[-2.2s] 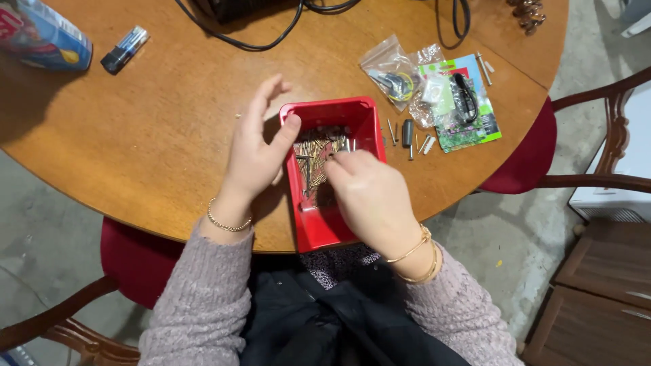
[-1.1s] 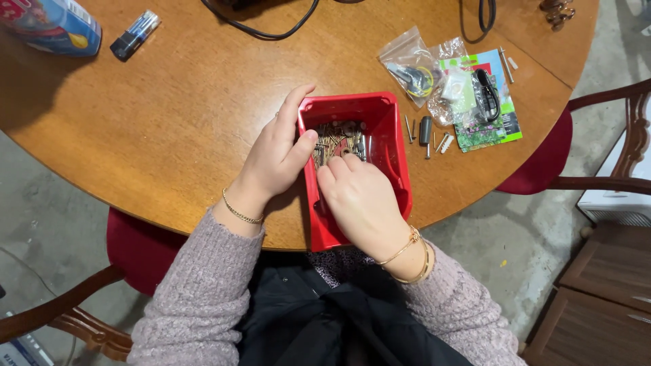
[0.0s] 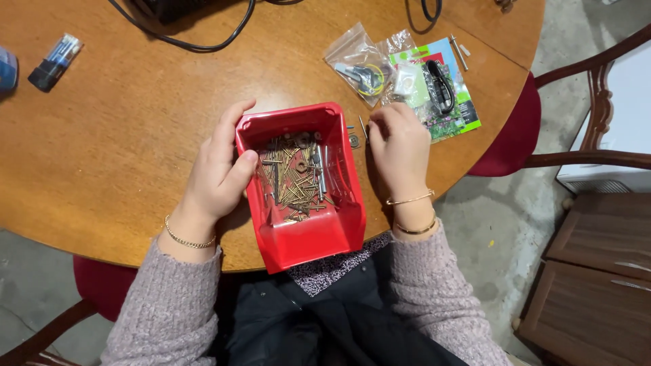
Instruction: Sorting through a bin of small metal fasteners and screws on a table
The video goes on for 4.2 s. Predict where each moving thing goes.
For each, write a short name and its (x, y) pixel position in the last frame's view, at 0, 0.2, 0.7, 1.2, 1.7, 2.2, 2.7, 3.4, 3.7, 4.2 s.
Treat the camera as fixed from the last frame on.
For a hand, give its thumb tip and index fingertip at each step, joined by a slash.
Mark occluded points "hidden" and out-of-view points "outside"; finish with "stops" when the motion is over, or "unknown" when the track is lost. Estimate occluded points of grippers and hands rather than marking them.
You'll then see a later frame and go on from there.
right hand: (373, 124)/(374, 121) (367, 126)/(367, 126) (361, 126)/(360, 124) (304, 212)/(294, 206) (280, 218)/(279, 193) (289, 203)/(285, 196) (338, 201)/(338, 196) (393, 146)/(392, 138) (396, 140)/(391, 135) (311, 207)/(300, 191)

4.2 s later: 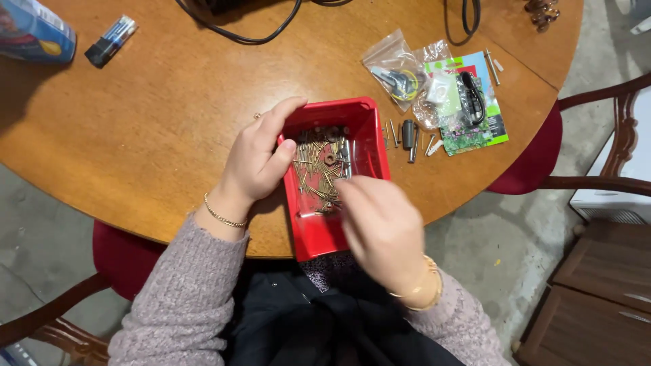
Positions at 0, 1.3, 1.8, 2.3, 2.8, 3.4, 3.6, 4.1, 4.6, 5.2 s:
right hand: (347, 197)/(338, 181) (350, 205)/(339, 193) (401, 159)/(402, 157) (400, 154)/(395, 149) (330, 188)/(325, 179) (330, 188)/(331, 184) (327, 188)/(328, 188) (415, 160)/(418, 159) (401, 149)/(401, 146) (395, 182)/(391, 174)

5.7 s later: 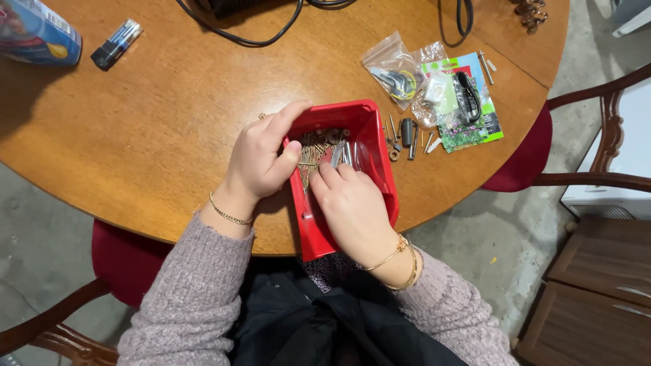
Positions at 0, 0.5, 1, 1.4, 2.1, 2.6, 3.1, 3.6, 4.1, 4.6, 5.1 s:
flat metal blade: (338, 156) (336, 166) (333, 180) (424, 149) (401, 142) (364, 94) stops
right hand: (324, 188)/(315, 174) (322, 186)/(319, 180) (334, 203)/(330, 198) (438, 158)/(452, 158) (411, 124)/(414, 127) (379, 105)/(384, 109) (395, 168)/(384, 157) (337, 189)/(333, 167) (331, 184)/(323, 160) (319, 191)/(311, 159) (311, 204)/(308, 164)

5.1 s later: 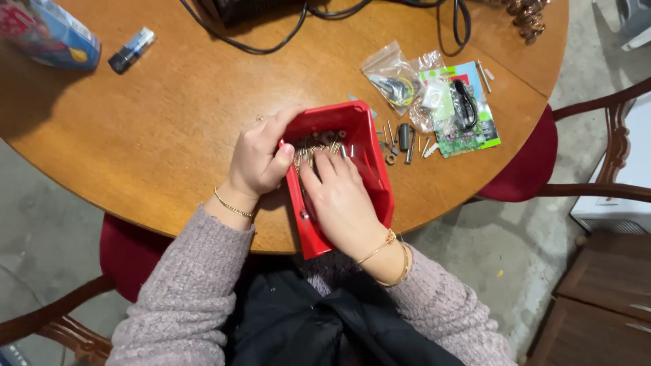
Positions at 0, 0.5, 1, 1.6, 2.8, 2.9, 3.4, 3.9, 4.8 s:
red plastic bin of screws: (337, 178) (334, 181) (335, 179) (338, 180) (336, 190) stops
thick silver metal rod: hidden hidden hidden hidden hidden hidden (381, 103) (381, 117) (381, 117)
left hand: (292, 150)/(303, 106) (292, 152)/(303, 107) (292, 147)/(303, 105) (295, 151)/(309, 106) (281, 133)/(295, 108) (280, 132)/(296, 108) (291, 132)/(305, 124) (288, 132)/(299, 128) (288, 137)/(304, 126)
right hand: (306, 204)/(303, 164) (314, 187)/(310, 157) (322, 176)/(311, 154) (318, 192)/(311, 166) (412, 139)/(429, 112) (399, 123)/(417, 99) (378, 113)/(382, 95) (359, 193)/(348, 176) (327, 170)/(321, 168)

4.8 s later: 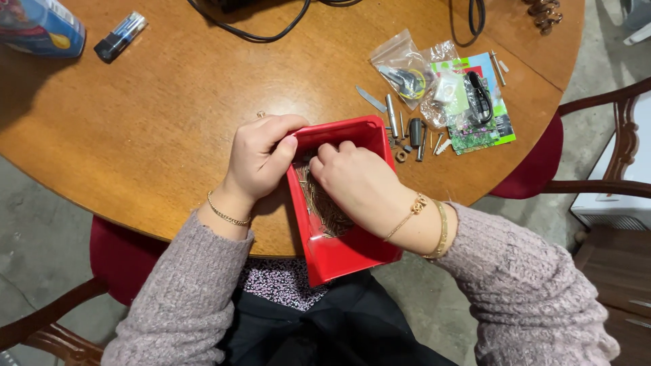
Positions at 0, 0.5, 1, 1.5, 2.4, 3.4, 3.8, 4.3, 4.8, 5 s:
red plastic bin of screws: (343, 198) (344, 199) (338, 197) (342, 192) (346, 197) (344, 203) (332, 194) (329, 196) (320, 190) (329, 182)
left hand: (294, 138)/(311, 125) (295, 137)/(310, 125) (290, 141)/(302, 128) (291, 134)/(306, 125) (294, 138)/(309, 127) (252, 111)/(283, 110) (246, 107)/(277, 107) (240, 109)/(269, 103) (244, 109)/(274, 104) (262, 115)/(296, 108)
right hand: (334, 171)/(328, 170) (353, 175)/(341, 170) (439, 153)/(440, 149) (438, 147)/(438, 143) (333, 221)/(329, 220) (398, 207)/(405, 165) (389, 202)/(394, 165) (384, 199)/(393, 165) (377, 194)/(383, 160) (384, 178)/(383, 146)

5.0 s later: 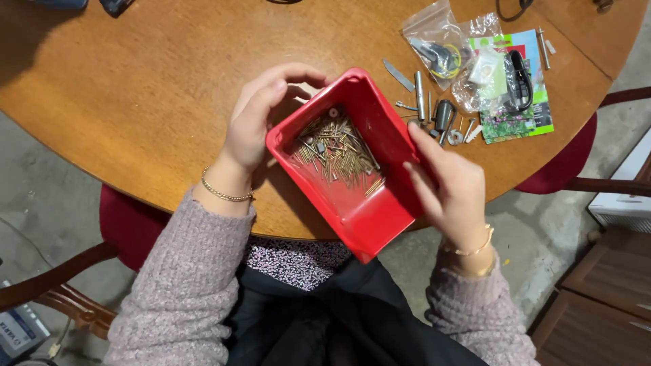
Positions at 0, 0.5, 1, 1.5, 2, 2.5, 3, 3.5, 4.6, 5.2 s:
red plastic bin of screws: (351, 165) (361, 174) (362, 177) (341, 179) (330, 179) (341, 173) stops
slim silver metal pin: (367, 153) (367, 153) (395, 132) (415, 118) (431, 106) stops
left hand: (284, 85)/(321, 80) (333, 142)/(353, 117) (327, 137)/(353, 123) (294, 135)/(315, 120) (283, 136)/(302, 122) (294, 127)/(314, 117) (297, 128)/(318, 124) (293, 132)/(308, 126) (297, 130)/(317, 128) (298, 132)/(317, 129)
right hand: (410, 165)/(413, 129) (400, 129)/(399, 98) (375, 161)/(378, 160) (464, 150)/(466, 147) (433, 123)/(443, 131) (362, 184)/(354, 175) (297, 186)/(297, 184) (453, 113)/(461, 109) (304, 184)/(292, 180) (328, 178)/(316, 168)

